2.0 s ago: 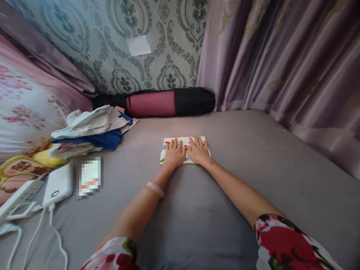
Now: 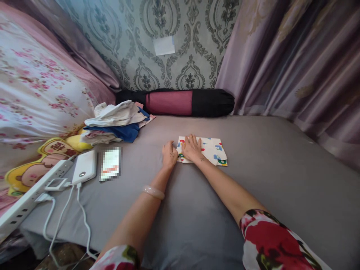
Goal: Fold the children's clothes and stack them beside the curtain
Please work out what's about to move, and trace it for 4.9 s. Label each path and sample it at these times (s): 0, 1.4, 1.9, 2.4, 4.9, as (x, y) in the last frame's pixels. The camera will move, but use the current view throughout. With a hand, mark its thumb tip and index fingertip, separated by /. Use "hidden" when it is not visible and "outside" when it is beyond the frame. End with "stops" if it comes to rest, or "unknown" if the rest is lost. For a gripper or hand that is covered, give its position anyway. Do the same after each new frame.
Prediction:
left hand: (172, 147)/(175, 141) (190, 151)/(188, 144) unknown
right hand: (183, 143)/(186, 137) (192, 147)/(191, 139) (202, 145)/(204, 138) (202, 146)/(205, 139) (219, 147)/(224, 149)

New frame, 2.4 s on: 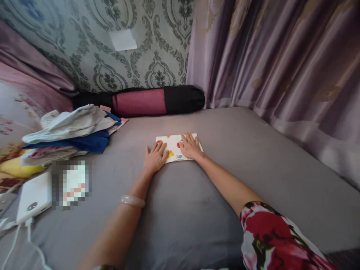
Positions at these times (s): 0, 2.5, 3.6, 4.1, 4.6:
folded white garment with colorful print: (178, 148) (180, 148) (268, 151) (288, 155) (282, 156)
left hand: (167, 151)/(166, 144) (156, 144)/(155, 147) (240, 148)/(240, 149) (263, 154)/(262, 155) (256, 155)/(255, 157)
right hand: (180, 142)/(182, 135) (196, 141)/(200, 142) (278, 140)/(276, 142) (311, 143)/(305, 143) (305, 151)/(296, 150)

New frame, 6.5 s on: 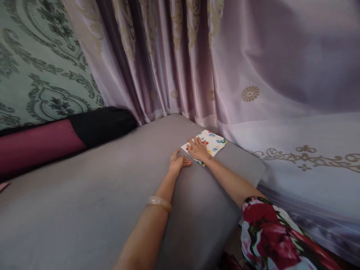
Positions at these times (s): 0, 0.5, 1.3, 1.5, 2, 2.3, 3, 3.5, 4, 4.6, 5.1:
folded white garment with colorful print: (205, 146) (204, 148) (182, 166) stops
white long-sleeved baby shirt: hidden hidden outside outside outside outside outside outside (23, 206) (51, 200) (75, 184)
right hand: (188, 146)/(189, 140) (188, 146)/(189, 141) (124, 175)/(126, 167) (113, 182)/(114, 173) (105, 187)/(107, 177) (105, 188)/(106, 177) (104, 188)/(105, 179) (104, 189)/(105, 179) (61, 194)/(61, 180) (78, 169)/(82, 172) (93, 147)/(98, 152)

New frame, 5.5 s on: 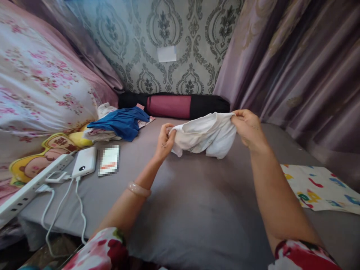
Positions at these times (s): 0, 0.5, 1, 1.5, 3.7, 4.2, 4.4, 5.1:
white long-sleeved baby shirt: (204, 135) (202, 150) (202, 154) (201, 149) (197, 120) (201, 122) (203, 130) (198, 132)
left hand: (176, 131)/(175, 128) (182, 138)/(181, 135) (181, 137)/(180, 137) (177, 129)/(178, 134) (181, 85)/(178, 89) (186, 95)/(185, 96) (184, 98)/(181, 98) (185, 94)/(181, 96)
right hand: (230, 115)/(229, 116) (220, 137)/(220, 142) (220, 143)/(216, 143) (219, 136)/(216, 137) (224, 91)/(223, 96) (235, 96)/(227, 101) (232, 97)/(229, 101) (226, 96)/(226, 101)

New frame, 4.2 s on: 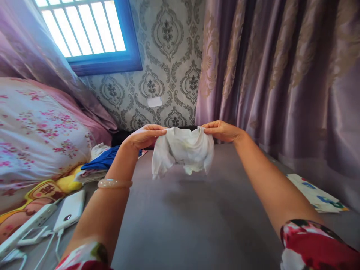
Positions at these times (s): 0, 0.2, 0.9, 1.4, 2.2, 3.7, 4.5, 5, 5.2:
white long-sleeved baby shirt: (183, 150) (186, 157) (184, 158) (187, 146) (189, 184) (173, 209) (183, 191) (184, 182) (185, 183)
left hand: (169, 133)/(169, 133) (168, 135)/(166, 134) (169, 131)/(166, 132) (168, 128)/(168, 129) (168, 147)/(169, 149) (148, 152)/(148, 150) (171, 161)/(171, 161) (173, 156)/(173, 157) (173, 158)/(173, 159)
right hand: (201, 131)/(198, 133) (200, 131)/(200, 133) (198, 130)/(200, 132) (203, 126)/(200, 128) (201, 146)/(200, 147) (202, 146)/(202, 144) (196, 160)/(196, 161) (194, 156)/(195, 156) (195, 157)/(195, 157)

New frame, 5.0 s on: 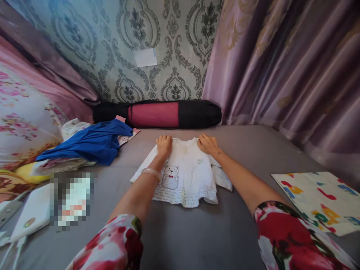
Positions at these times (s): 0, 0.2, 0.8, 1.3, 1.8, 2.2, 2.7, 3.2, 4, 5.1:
left hand: (172, 140)/(171, 141) (171, 142)/(172, 142) (175, 141)/(175, 141) (198, 148)/(200, 146) (207, 152)/(205, 146) (209, 153)/(207, 146) (210, 154)/(208, 146) (208, 153)/(207, 146) (206, 153)/(205, 146) (142, 167)/(139, 167)
right hand: (200, 141)/(200, 141) (200, 142)/(199, 142) (195, 141)/(195, 140) (210, 138)/(210, 146) (215, 148)/(220, 154) (238, 158)/(246, 159) (247, 165)/(250, 165) unknown

